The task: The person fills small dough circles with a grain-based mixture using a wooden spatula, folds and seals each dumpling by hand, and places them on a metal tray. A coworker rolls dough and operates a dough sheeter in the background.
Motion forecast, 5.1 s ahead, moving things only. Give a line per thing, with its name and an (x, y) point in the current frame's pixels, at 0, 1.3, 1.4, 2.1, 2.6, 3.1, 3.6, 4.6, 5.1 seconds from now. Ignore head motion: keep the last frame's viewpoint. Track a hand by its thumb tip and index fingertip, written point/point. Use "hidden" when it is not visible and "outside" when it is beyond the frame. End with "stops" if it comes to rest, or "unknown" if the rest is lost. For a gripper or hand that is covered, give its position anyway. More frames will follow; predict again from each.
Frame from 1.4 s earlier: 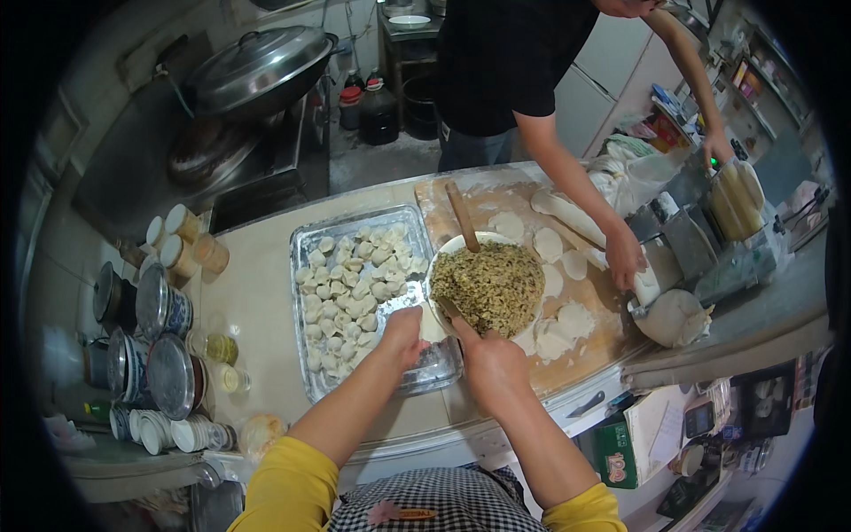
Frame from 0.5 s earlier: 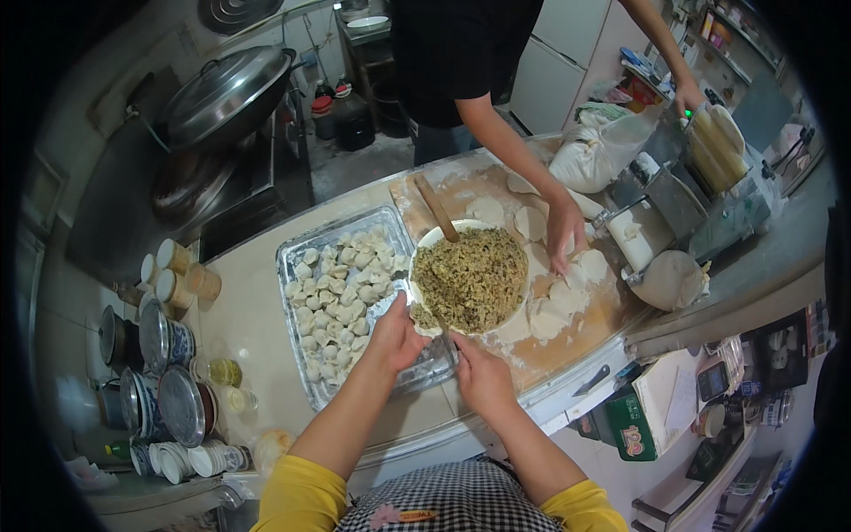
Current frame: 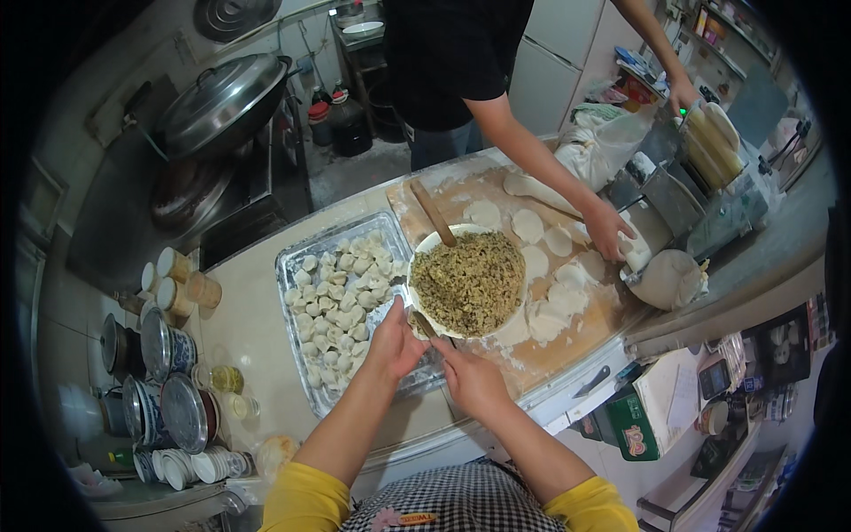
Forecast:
wooden spatula: (429, 331) (469, 348) (479, 348) (496, 329) (471, 337) (502, 336) (503, 381) (566, 288) (487, 338)
round dumpling wrapper: (419, 326) (438, 357) (451, 371) (467, 404) (460, 396) (466, 394) (475, 440) (380, 357) (380, 357)
round dumpling wrapper: hidden hidden hidden hidden hidden hidden hidden (540, 328) (458, 380)
left hand: (398, 296)/(429, 296) (409, 336)/(447, 331) (442, 371)/(461, 348) (456, 386)/(478, 385) (442, 378)/(466, 379) (453, 395)/(460, 382) (463, 438)/(464, 432) (449, 390)/(454, 370) (429, 376)/(437, 369)
right hand: (451, 362)/(441, 336) (465, 395)/(454, 376) (469, 388)/(464, 378) (469, 387)/(465, 368) (475, 383)/(462, 371) (476, 394)/(476, 389) (483, 439)/(483, 433) (551, 325)/(540, 325) (474, 379)/(462, 373)

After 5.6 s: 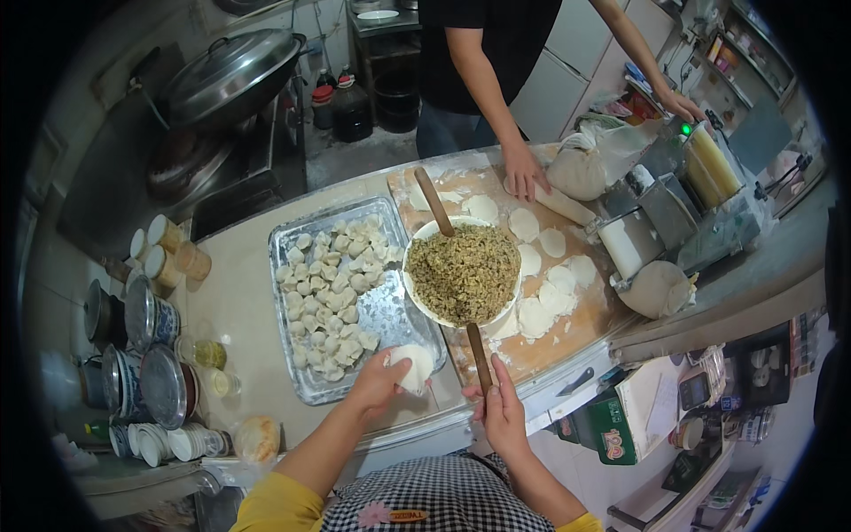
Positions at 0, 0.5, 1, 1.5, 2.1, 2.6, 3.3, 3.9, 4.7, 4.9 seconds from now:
wooden spatula: (480, 359) (464, 330) (449, 325) (438, 330) (433, 328) (438, 325) (417, 350) (450, 337) (496, 325) (457, 333)
round dumpling wrapper: (411, 366) (432, 328) (426, 324) (424, 322) (424, 324) (429, 324) (408, 344) (421, 344) (458, 388) (450, 390)
left hand: (408, 360)/(411, 354) (428, 327)/(433, 310) (422, 324)/(428, 309) (409, 298)/(433, 290) (397, 295)/(429, 288) (397, 298)/(430, 292) (369, 322)/(408, 318) (383, 316)/(424, 316) (444, 370)/(464, 375) (443, 378)/(459, 378)
right hand: (487, 389)/(486, 361) (459, 363)/(467, 334) (461, 356)/(457, 327) (459, 360)/(450, 338) (451, 358)/(443, 339) (459, 353)/(452, 331) (439, 389)/(428, 364) (450, 388)/(446, 363) (457, 373)/(456, 354) (453, 378)/(441, 363)

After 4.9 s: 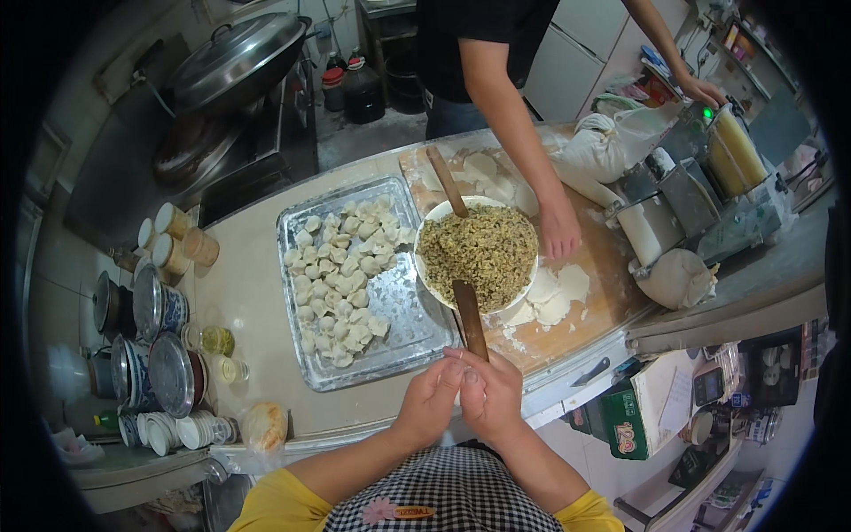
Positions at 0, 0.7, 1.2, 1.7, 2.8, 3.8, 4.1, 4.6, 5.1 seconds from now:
wooden spatula: (471, 321) (516, 312) (497, 343) (475, 352) (567, 293) (581, 318) (536, 299) (533, 317) (453, 276)
round dumpling wrapper: (461, 382) (461, 363) (469, 408) (437, 393) (373, 354) (373, 354) (373, 354) hidden hidden
round dumpling wrapper: hidden hidden hidden hidden (530, 324) (500, 320) (493, 346) (420, 337) (432, 303)
left hand: (455, 367)/(472, 368) (441, 343)/(466, 352) (458, 405)/(462, 398) (416, 390)/(422, 384) (521, 326)/(521, 314) (485, 310)/(491, 303) (485, 336)/(489, 325) (417, 325)/(424, 322) (426, 298)/(436, 289)
right hand: (465, 369)/(453, 352) (472, 362)/(475, 357) (475, 405)/(474, 399) (474, 388)/(469, 378) (540, 326)/(536, 325) (569, 336)/(556, 339) (519, 337)/(514, 331) (536, 334)/(532, 306) (474, 312)/(463, 284)

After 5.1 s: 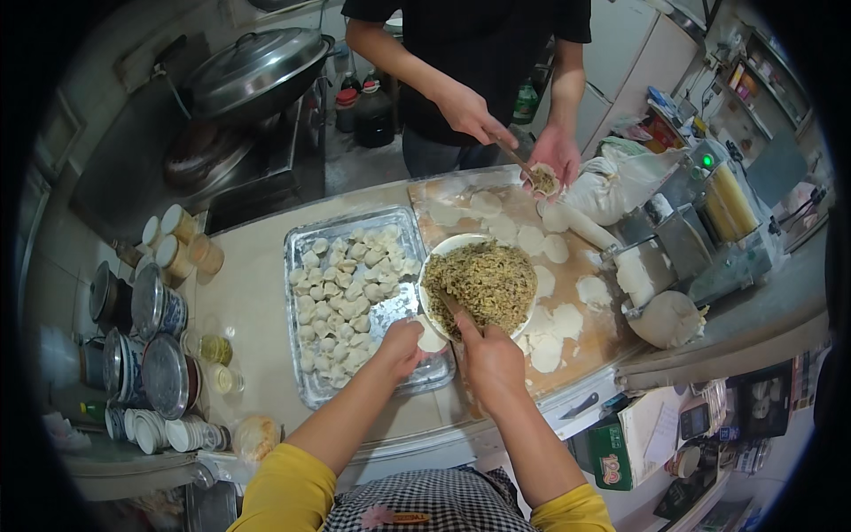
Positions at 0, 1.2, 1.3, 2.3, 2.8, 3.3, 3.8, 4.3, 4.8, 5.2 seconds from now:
wooden spatula: (453, 310) (450, 352) (447, 353) (438, 336) (420, 354) (423, 359) (464, 351) (511, 347) (473, 353) (515, 345)
round dumpling wrapper: (429, 334) (431, 330) (432, 331) (428, 330) (409, 343) (416, 343) (432, 358) (469, 398) (459, 415) (449, 388)
left hand: (424, 328)/(434, 320) (413, 297)/(440, 296) (413, 297)/(441, 296) (403, 300)/(437, 300) (372, 320)/(408, 321) (377, 315)/(420, 320) (405, 329)/(441, 332) (456, 388)/(466, 378) (456, 395)/(471, 395) (438, 367)/(461, 375)
right hand: (471, 345)/(462, 318) (458, 374)/(453, 346) (456, 375)/(451, 348) (454, 371)/(449, 346) (441, 395)/(431, 368) (442, 403)/(434, 374) (459, 397)/(451, 377) (468, 390)/(470, 381) (465, 395)/(455, 380) (477, 389)/(476, 375)

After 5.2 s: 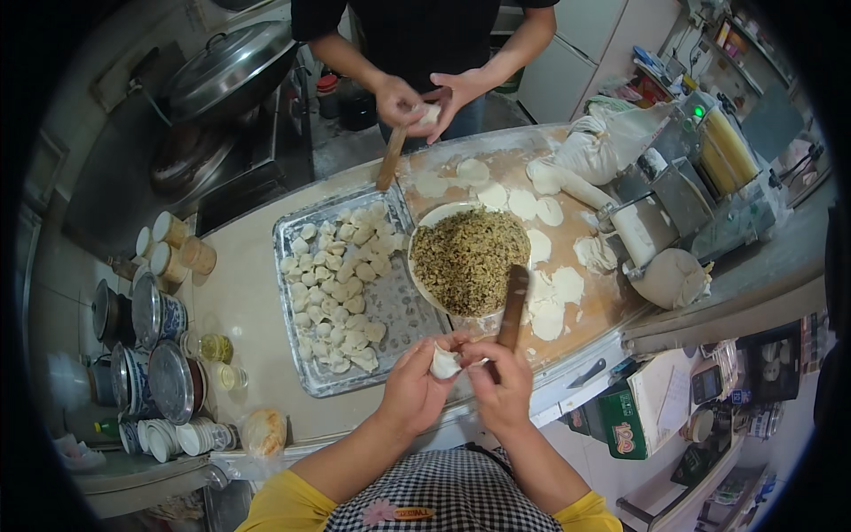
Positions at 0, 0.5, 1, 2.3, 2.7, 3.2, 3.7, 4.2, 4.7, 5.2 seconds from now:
wooden spatula: (511, 313) (496, 325) (501, 360) (473, 292) (414, 260) (428, 282) (432, 303) (424, 296) (399, 325) (411, 325)
round dumpling wrapper: (447, 363) (466, 395) (472, 415) (384, 339) stops
round dumpling wrapper: hidden hidden hidden (445, 353) (412, 317) (417, 289) (416, 292) (413, 291) (388, 314) (395, 309)
left hand: (433, 341)/(457, 348) (454, 390)/(457, 383) (464, 406)/(467, 404) (429, 337)/(440, 334) (406, 303)/(415, 304) (406, 255)/(428, 263) (400, 252)/(431, 260) (391, 254)/(426, 262) (351, 287)/(389, 289) (353, 286)/(395, 283)
right hand: (474, 362)/(472, 347) (470, 385)/(472, 381) (477, 408)/(477, 401) (472, 343)/(464, 328) (433, 295)/(421, 265) (445, 301)/(438, 287) (437, 333)/(434, 302) (439, 332)/(433, 306) (427, 367)/(412, 338) (439, 367)/(429, 337)

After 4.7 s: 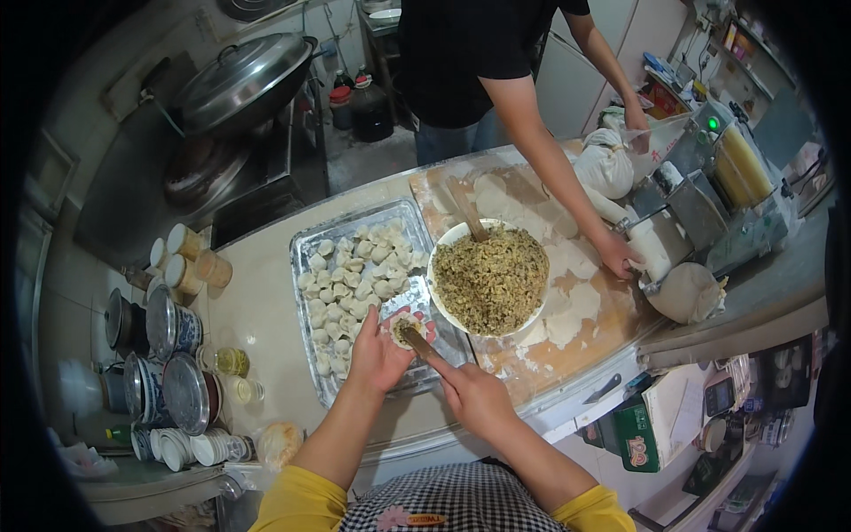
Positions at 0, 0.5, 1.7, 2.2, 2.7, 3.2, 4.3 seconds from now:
wooden spatula: (419, 343) (432, 344) (490, 338) (513, 335) (487, 344) (521, 335) (538, 333)
round dumpling wrapper: (408, 331) (416, 328) (459, 363) (477, 395) (477, 410) (469, 384) (431, 379)
left hand: (371, 304)/(409, 307) (373, 304)/(416, 302) (440, 343)/(466, 339) (471, 378)/(485, 370) (473, 388)/(490, 391) (456, 359)/(482, 365) (424, 387)/(428, 379)
right hand: (446, 384)/(432, 356) (459, 385)/(449, 356) (477, 387)/(475, 368) (481, 384)/(487, 373) (481, 387)/(470, 373) (485, 381)/(487, 374) (517, 376)/(515, 366)

